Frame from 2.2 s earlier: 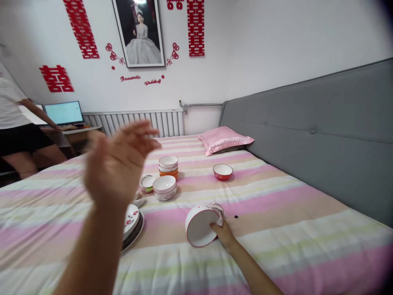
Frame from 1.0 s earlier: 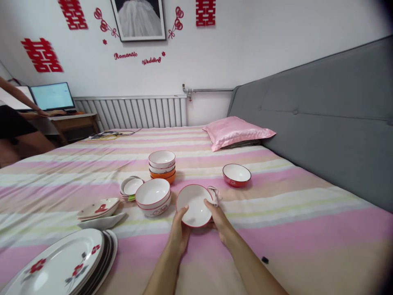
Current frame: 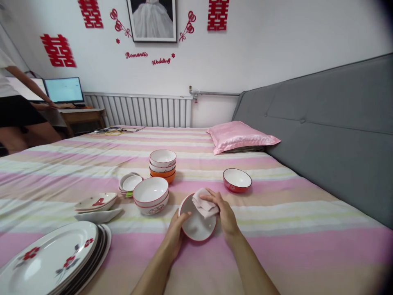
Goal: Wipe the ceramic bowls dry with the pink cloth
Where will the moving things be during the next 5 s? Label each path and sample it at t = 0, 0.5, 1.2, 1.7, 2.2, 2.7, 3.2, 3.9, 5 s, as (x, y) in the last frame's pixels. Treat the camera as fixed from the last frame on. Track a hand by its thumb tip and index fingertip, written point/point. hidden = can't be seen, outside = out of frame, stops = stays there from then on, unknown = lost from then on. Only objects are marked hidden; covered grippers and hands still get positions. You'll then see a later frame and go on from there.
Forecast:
white floral bowl with red rim: (196, 219) (200, 222) (187, 216) (193, 227) (196, 214) (187, 210) (197, 230) (182, 202) (200, 229)
pale pink cloth: (205, 203) (210, 202) (202, 203) (202, 208) (213, 203) (202, 210) (207, 206) (197, 208) (208, 206)
left hand: (192, 211)/(193, 201) (193, 220)/(193, 204) (179, 211)/(180, 208) (189, 227)/(194, 204) (194, 230)/(191, 197) (187, 221)/(177, 194) (189, 234)/(195, 205) (188, 215)/(177, 195) (191, 245)/(196, 207)
right hand: (215, 193)/(202, 197) (208, 204)/(205, 195) (199, 204)/(200, 200) (206, 215)/(192, 197) (204, 203)/(206, 198) (192, 208)/(195, 203) (206, 213)/(199, 200) (194, 201)/(192, 198) (209, 206)/(205, 197)

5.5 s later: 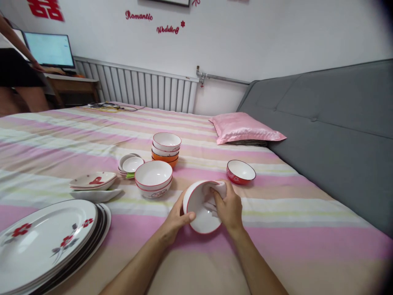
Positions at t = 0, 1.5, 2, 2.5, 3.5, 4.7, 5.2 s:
white floral bowl with red rim: (203, 208) (211, 239) (210, 206) (202, 203) (201, 205) (205, 207) (197, 201)
pale pink cloth: (216, 194) (213, 196) (197, 203) (220, 191) (201, 198) (206, 200) (201, 196)
left hand: (197, 214)/(197, 185) (200, 246)/(204, 228) (199, 224)/(203, 202) (199, 215)/(199, 193) (204, 219)/(200, 192) (205, 226)/(200, 190) (199, 215)/(188, 184)
right hand: (215, 189)/(216, 183) (194, 216)/(187, 218) (202, 209)/(189, 197) (222, 186)/(223, 180) (200, 205)/(200, 189) (197, 212)/(196, 218) (201, 211)/(193, 196)

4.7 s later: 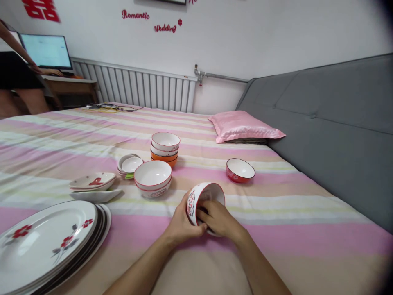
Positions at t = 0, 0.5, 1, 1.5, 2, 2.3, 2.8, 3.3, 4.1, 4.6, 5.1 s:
white floral bowl with red rim: (204, 206) (196, 200) (190, 193) (187, 194) (192, 201) (200, 204) (196, 209) (197, 211) (211, 210) (212, 212) (211, 216)
pale pink cloth: (205, 199) (199, 195) (196, 205) (227, 187) (190, 190) (205, 186) (195, 186) (196, 194) (216, 188) (220, 193) (222, 197)
left hand: (204, 224)/(199, 189) (198, 214)/(187, 183) (194, 207)/(178, 181) (192, 209)/(177, 179) (195, 208)/(191, 187) (199, 223)/(195, 189) (199, 220)/(193, 190) (200, 219)/(199, 192) (200, 230)/(204, 196) (202, 234)/(207, 198) (212, 246)/(193, 197)
right hand: (196, 211)/(195, 217) (200, 210)/(192, 196) (201, 224)/(186, 207) (229, 186)/(223, 172) (185, 209)/(180, 194) (207, 188)/(201, 180) (196, 201)/(187, 195) (197, 201)/(189, 198) (215, 184)/(210, 185) (215, 184)/(213, 192) (216, 186)/(213, 193)

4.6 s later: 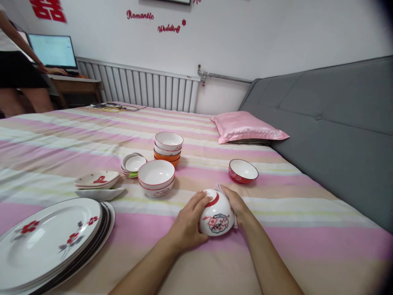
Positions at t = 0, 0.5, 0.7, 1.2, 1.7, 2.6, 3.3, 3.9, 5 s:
white floral bowl with red rim: (216, 212) (214, 216) (215, 218) (218, 205) (212, 212) hidden (208, 215) (211, 211) (199, 199)
pale pink cloth: (223, 193) (225, 197) (226, 199) (234, 186) (222, 187) (200, 198) (207, 190) (218, 190) (203, 196)
left hand: (205, 234)/(211, 198) (215, 246)/(195, 197) (216, 248)/(203, 199) (207, 222)/(198, 184) (218, 250)/(218, 209) unknown
right hand: (219, 185)/(216, 192) (219, 186)/(216, 193) (219, 185)/(215, 194) (234, 180)/(226, 182) (223, 180)/(209, 183) (182, 221)/(172, 217) (208, 191)/(201, 186) (219, 182)/(210, 181) (184, 218)/(177, 204)

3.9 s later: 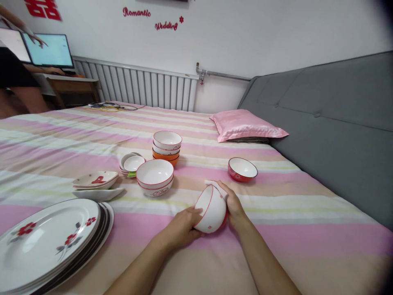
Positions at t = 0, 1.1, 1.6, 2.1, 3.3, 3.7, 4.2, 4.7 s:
white floral bowl with red rim: (210, 210) (198, 198) (190, 197) (190, 201) hidden (203, 217) (207, 200) (196, 211)
pale pink cloth: (217, 188) (202, 195) (193, 204) (196, 207) (218, 190) (218, 191) (224, 192) (210, 205)
left hand: (204, 234)/(211, 233) (233, 207)/(238, 193) (202, 212)/(205, 191) (203, 216)/(201, 190) unknown
right hand: (218, 180)/(209, 180) (183, 218)/(175, 204) (184, 221)/(175, 207) (190, 217)/(181, 204) (219, 183)/(206, 177) (218, 184)/(207, 179) (224, 179)/(221, 175) (204, 188)/(206, 190)

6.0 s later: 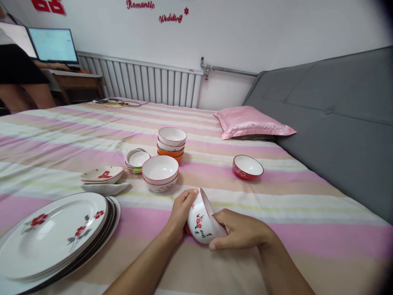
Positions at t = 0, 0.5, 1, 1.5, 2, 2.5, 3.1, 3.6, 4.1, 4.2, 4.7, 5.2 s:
white floral bowl with red rim: (203, 217) (200, 213) (198, 218) (200, 239) (201, 246) (201, 248) (202, 244) (204, 240) (208, 239) (217, 241) (217, 255) hidden
pale pink cloth: (219, 228) (211, 217) (203, 225) (203, 239) (199, 251) (201, 260) (202, 260) (203, 257) (209, 247) (218, 249) (212, 259) (241, 265)
left hand: (200, 189)/(198, 199) (192, 186)/(195, 198) (182, 190)/(190, 191) (198, 256)/(186, 217) (189, 241)/(190, 221) (192, 248)/(188, 228) (202, 257)/(189, 222) (199, 247)/(191, 221) (202, 248)/(196, 217) (212, 264)/(200, 217) (203, 253)/(208, 233) unknown
right hand: (211, 247)/(208, 242) (203, 235)/(211, 239) (189, 246)/(190, 233) (191, 264)/(185, 246) (194, 279)/(188, 253) (195, 280)/(192, 254) (193, 282)/(194, 252) (192, 278)/(193, 250) (205, 270)/(198, 248) (207, 273)/(201, 252) (205, 290)/(197, 267) (263, 270)/(241, 248)

